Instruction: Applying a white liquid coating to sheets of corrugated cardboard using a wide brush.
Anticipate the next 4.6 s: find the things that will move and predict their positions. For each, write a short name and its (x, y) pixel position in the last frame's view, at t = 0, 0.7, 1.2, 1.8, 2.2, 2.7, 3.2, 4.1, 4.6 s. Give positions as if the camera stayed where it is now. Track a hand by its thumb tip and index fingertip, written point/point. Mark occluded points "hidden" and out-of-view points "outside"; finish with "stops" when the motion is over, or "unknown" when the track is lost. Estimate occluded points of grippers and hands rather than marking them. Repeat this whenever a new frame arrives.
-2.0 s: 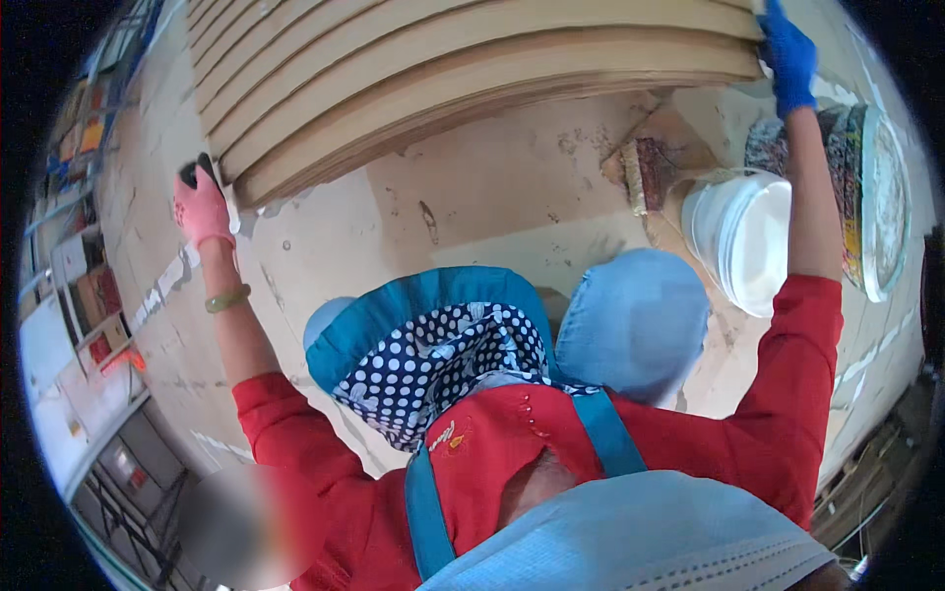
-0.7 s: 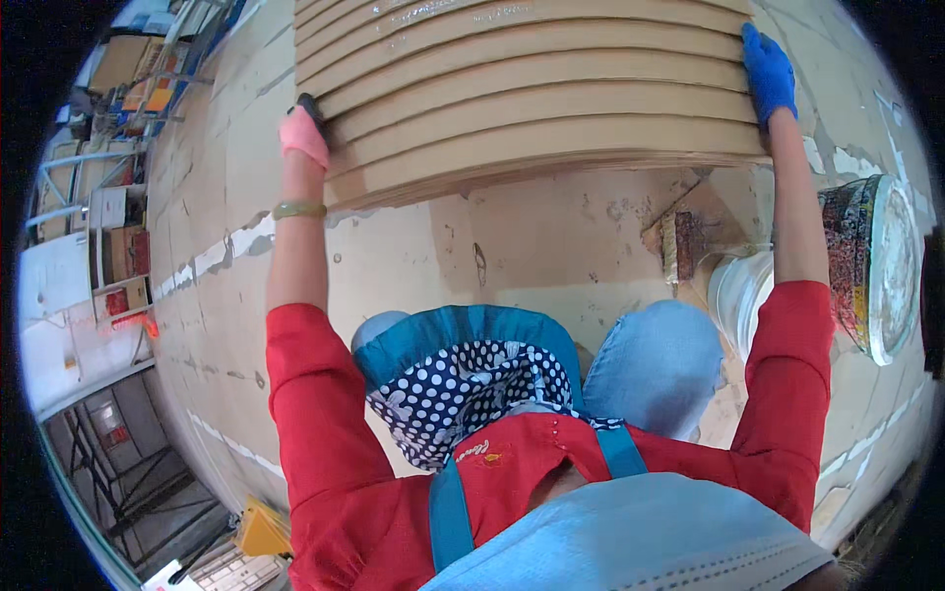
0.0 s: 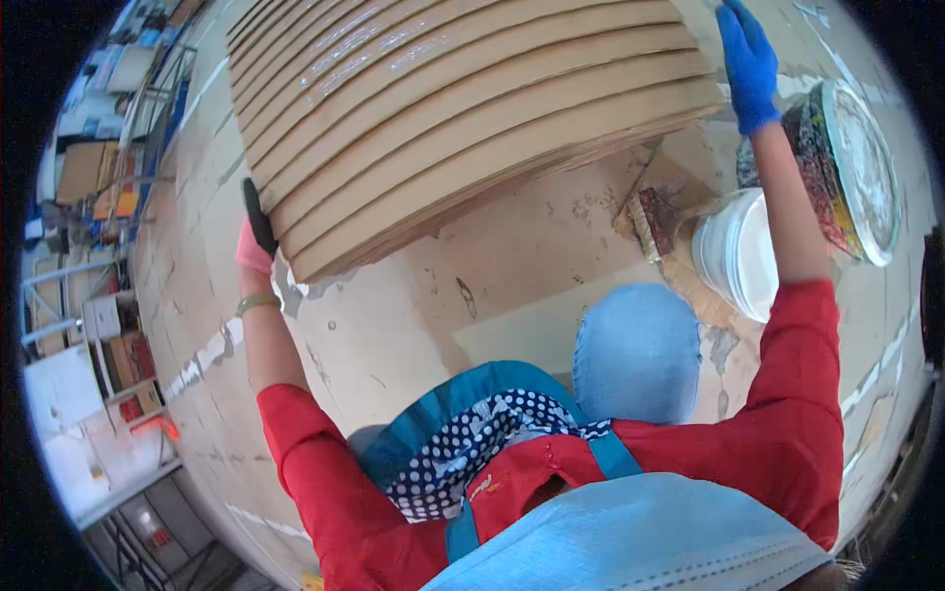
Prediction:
wide wooden-handled brush: (663, 222) (663, 222) (693, 221) (704, 228) (834, 264) (805, 258) (803, 263) (848, 299) (849, 305)
left hand: (268, 175)/(290, 165) (293, 144)/(301, 140) (299, 136)/(283, 137) (297, 136)/(288, 149) (288, 141)/(282, 152) (285, 143)/(273, 152) (285, 144)/(277, 151) (280, 148)/(272, 155) (283, 139)/(281, 152)
right hand: (750, 25)/(741, 20) (709, 214)/(709, 211) (709, 195)/(703, 188) (679, 213)/(680, 216) (834, 271)/(834, 253) (799, 255)/(796, 251) (792, 255)/(790, 257) (858, 324)/(845, 320) (859, 300)/(846, 280)

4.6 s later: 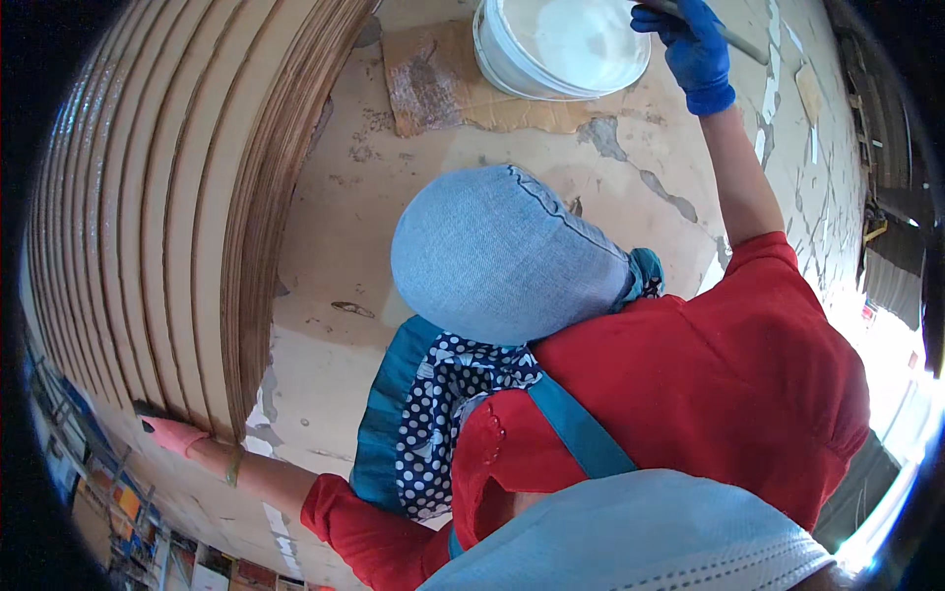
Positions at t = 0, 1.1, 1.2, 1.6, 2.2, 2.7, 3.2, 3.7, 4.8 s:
wide wooden-handled brush: (682, 12) (129, 86) (81, 211) (134, 279) hidden hidden hidden (122, 350) (164, 390)
left hand: (137, 408)/(148, 408) (127, 399)/(143, 406) (124, 388)/(140, 395) (125, 374)/(139, 388) (124, 383)/(141, 393) (121, 379)/(139, 389) (123, 377)/(140, 387) (127, 382)/(139, 398) (122, 382)/(135, 395)
right hand: outside (233, 32)/(174, 29) (113, 162)/(101, 150) (79, 282)/(94, 259) (38, 302)/(52, 277) unknown

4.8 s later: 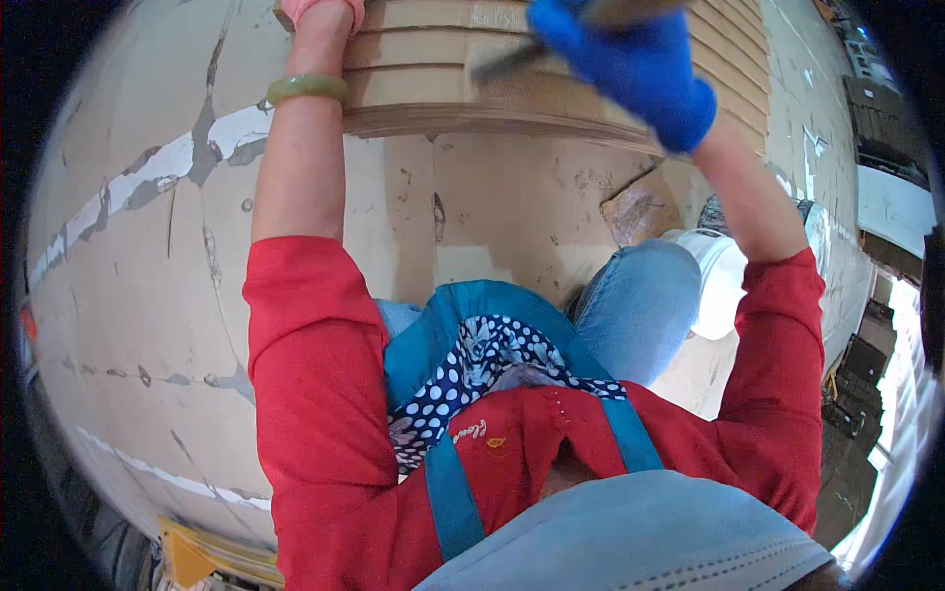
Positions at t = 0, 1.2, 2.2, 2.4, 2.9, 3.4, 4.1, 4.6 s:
wide wooden-handled brush: (546, 41) hidden (738, 52) (740, 59) (734, 63) (729, 67) hidden hidden

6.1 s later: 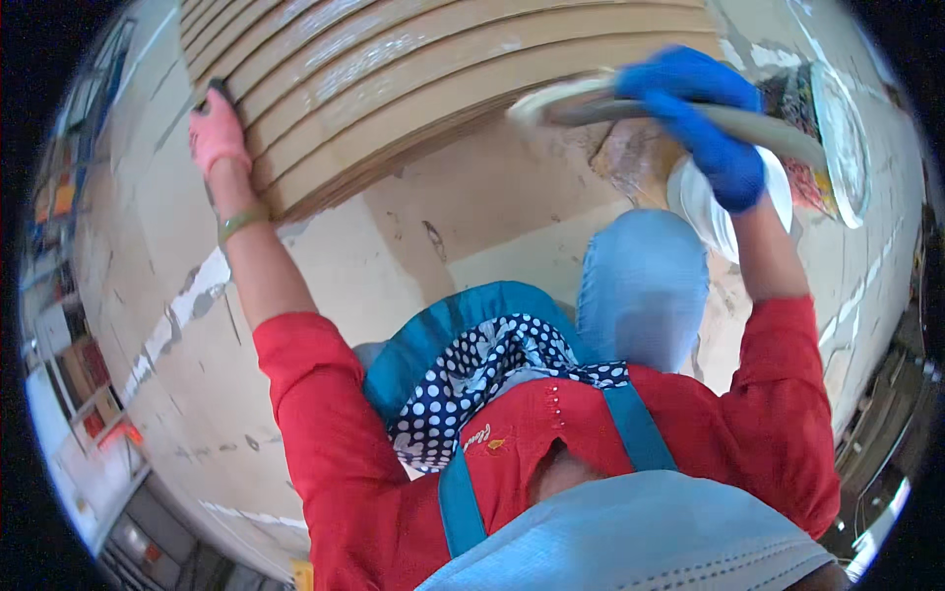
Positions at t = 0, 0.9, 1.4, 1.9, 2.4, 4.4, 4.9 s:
wide wooden-handled brush: (628, 106) (755, 207) (789, 226) (790, 246) (734, 58) outside hidden
left hand: (214, 87)/(199, 111) (180, 107)/(175, 133) (186, 106)/(180, 128) (186, 124)/(179, 118) (197, 100)/(188, 127) outside outside
right hand: (654, 101)/(639, 87) (760, 207)/(757, 200) (806, 244)/(799, 232) (809, 252)/(803, 234) (757, 44)/(740, 44) outside outside

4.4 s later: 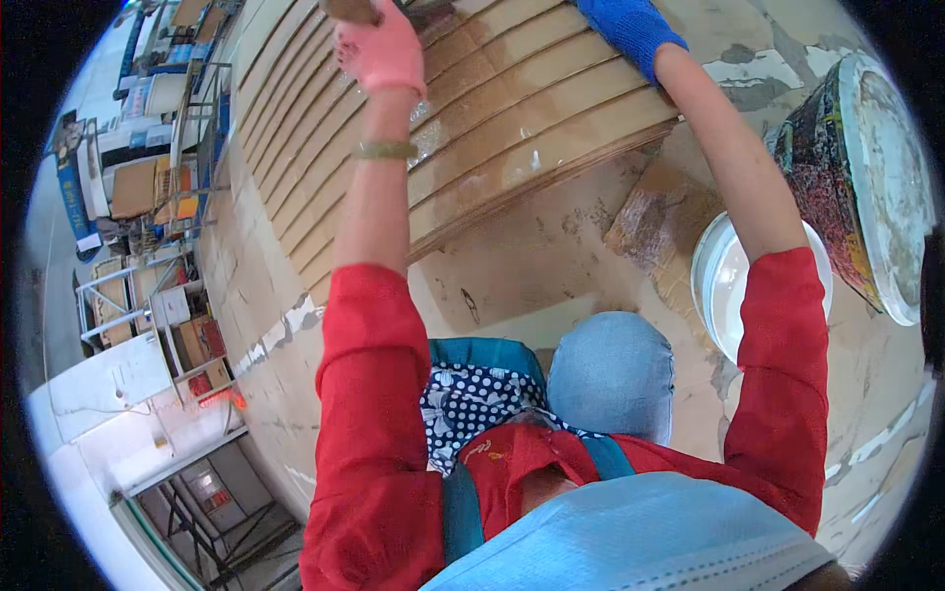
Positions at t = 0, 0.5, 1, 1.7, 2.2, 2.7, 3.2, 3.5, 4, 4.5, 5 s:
wide wooden-handled brush: (396, 15) hidden hidden (480, 182) (476, 192) (451, 140) (410, 104) (388, 87) (402, 46) (405, 83) (410, 140)
left hand: (369, 21)/(352, 11) (346, 6)/(334, 5) (323, 37)/(311, 37) (474, 153)/(461, 152) (466, 158)/(449, 153) (451, 98)/(440, 107) (363, 3)/(336, 11) (370, 44)/(357, 51) (383, 18)/(369, 24) outside (413, 114)/(399, 112)

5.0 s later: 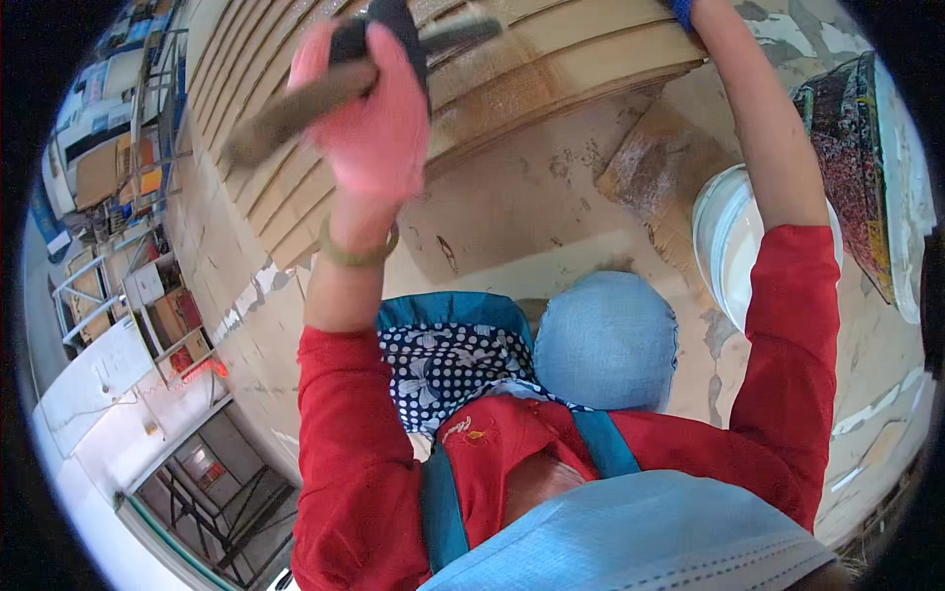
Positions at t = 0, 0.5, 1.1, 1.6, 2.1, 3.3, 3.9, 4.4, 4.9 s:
wide wooden-handled brush: (387, 62) (415, 53) (446, 46) (418, 94) hidden (375, 250) (332, 278) (614, 175) (690, 180)
left hand: (392, 32)/(375, 31) outside (463, 47)/(405, 19) (259, 166)/(226, 176) (259, 169)/(291, 146) (267, 156)/(283, 153) (259, 203)/(252, 187) (250, 181)/(270, 182) (291, 229)/(303, 225)
right hand: outside outside outside (375, 106)/(376, 98) outside (370, 249)/(382, 253) (350, 297)/(325, 300) (599, 172)/(608, 170) (683, 217)/(689, 200)

